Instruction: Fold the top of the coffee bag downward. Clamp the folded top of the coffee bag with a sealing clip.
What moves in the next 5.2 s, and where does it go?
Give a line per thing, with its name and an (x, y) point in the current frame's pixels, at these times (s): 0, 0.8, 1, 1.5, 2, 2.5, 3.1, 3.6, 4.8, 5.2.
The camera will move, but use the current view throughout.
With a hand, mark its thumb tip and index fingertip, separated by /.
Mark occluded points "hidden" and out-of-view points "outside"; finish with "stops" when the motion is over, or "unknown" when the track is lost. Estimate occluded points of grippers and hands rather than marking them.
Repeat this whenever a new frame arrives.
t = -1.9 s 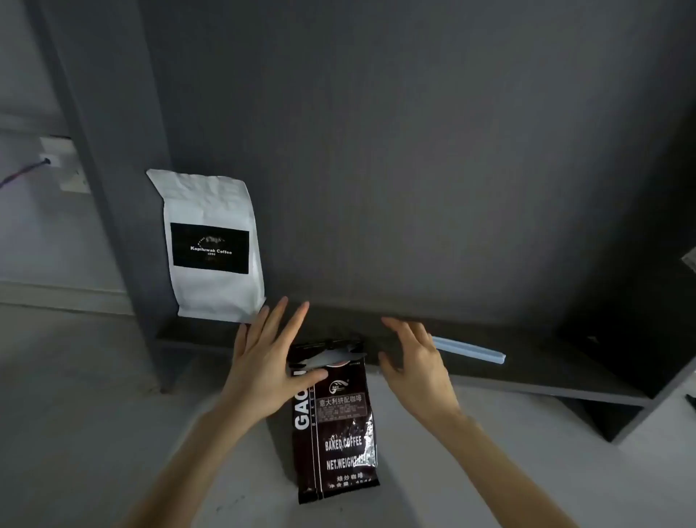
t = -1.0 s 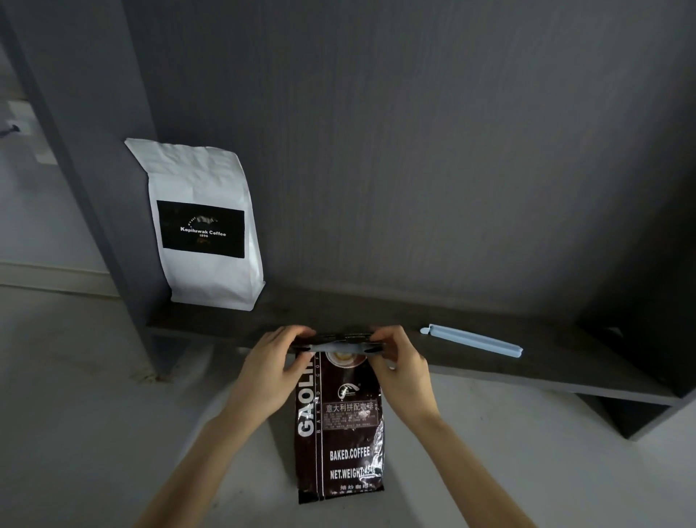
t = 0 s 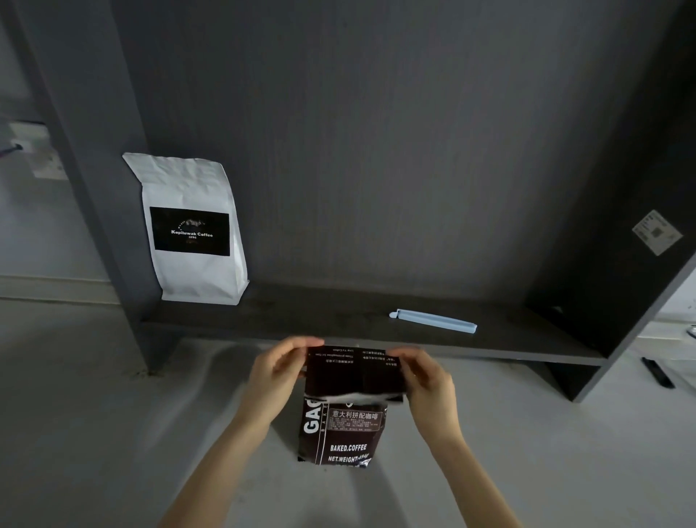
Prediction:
dark brown coffee bag: (346, 412) (346, 411) (345, 409) (351, 379) (345, 368) stops
light blue sealing clip: (434, 320) (434, 320) (434, 320) (434, 320) (434, 320) (434, 320) (433, 322) (421, 314) (361, 323) (359, 324)
left hand: (306, 347)/(324, 342) (316, 371)/(317, 352) (314, 379)/(317, 367) (323, 351)/(322, 348) (318, 340)/(316, 327) (322, 336)/(316, 317) (321, 336)/(315, 317) (324, 337)/(317, 320) (329, 306)/(333, 302) (329, 306)/(339, 307)
right hand: (401, 362)/(386, 357) (383, 379)/(387, 366) (382, 379)/(385, 366) (386, 345)/(389, 343) (376, 338)/(379, 338) (387, 319)/(384, 322) (421, 329)/(423, 312) (405, 311)/(407, 304) (357, 327)/(359, 317) (358, 328)/(360, 321)

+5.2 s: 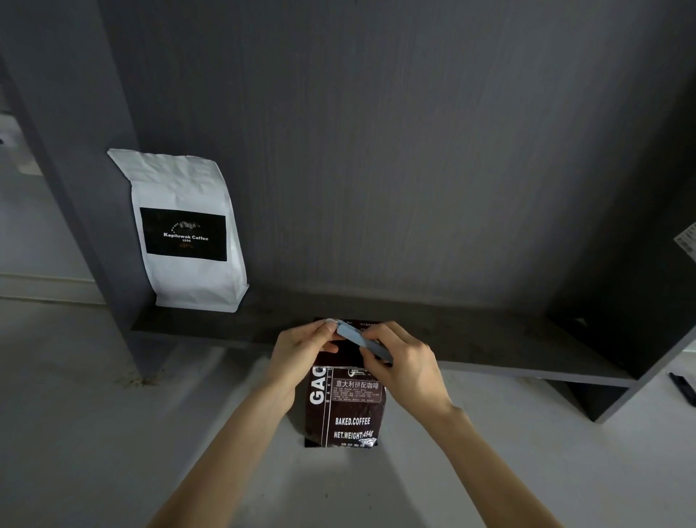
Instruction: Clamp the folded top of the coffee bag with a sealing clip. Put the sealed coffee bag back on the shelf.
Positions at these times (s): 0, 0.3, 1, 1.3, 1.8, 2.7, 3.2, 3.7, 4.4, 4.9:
dark brown coffee bag: (345, 390) (345, 390) (345, 390) (345, 390) (347, 387) (348, 400) (349, 401) (349, 405) (349, 406) (350, 397)
light blue sealing clip: (365, 343) (363, 338) (348, 357) (347, 349) (374, 311) (351, 345) (350, 349) (351, 355) (351, 355) (350, 341)
left hand: (333, 320)/(344, 321) (326, 314)/(337, 311) (307, 315)/(315, 311) (306, 317)/(316, 312) (327, 345)/(315, 316) (326, 365)/(331, 345) (322, 362)/(330, 348) (315, 351)/(320, 351) (317, 357)/(320, 350) (313, 422)/(314, 394)
right hand: (364, 346)/(366, 338) (363, 347)/(365, 330) (381, 379)/(389, 375) (390, 373)/(394, 371) (410, 329)/(413, 331) (389, 351)/(390, 342) (390, 353)/(392, 346) (393, 358)/(394, 351) (392, 362)/(399, 342) (386, 416)/(382, 399)

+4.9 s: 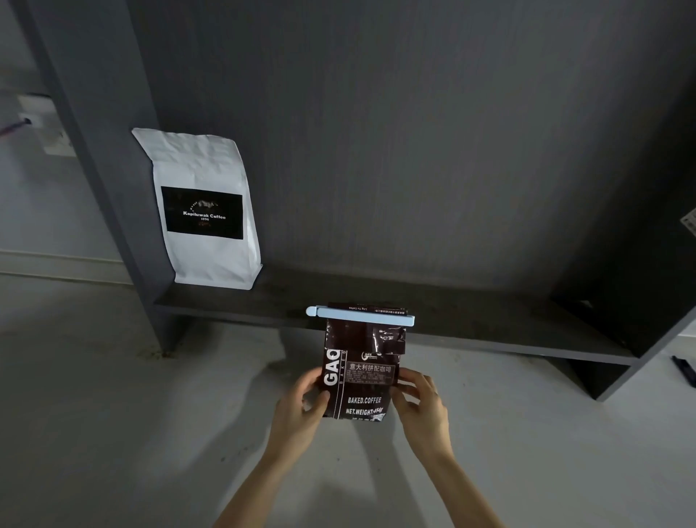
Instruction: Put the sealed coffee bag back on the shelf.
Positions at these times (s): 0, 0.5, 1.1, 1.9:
dark brown coffee bag: (361, 368) (353, 375) (299, 254) (294, 240)
light blue sealing clip: (361, 316) (351, 315) (302, 198) (295, 192)
left hand: (325, 390)/(326, 366) (317, 385)/(319, 364) (267, 264)/(261, 244) (268, 257)/(259, 239)
right hand: (395, 387)/(391, 371) (387, 380)/(381, 374) (338, 263)/(338, 258) (331, 259)/(328, 244)

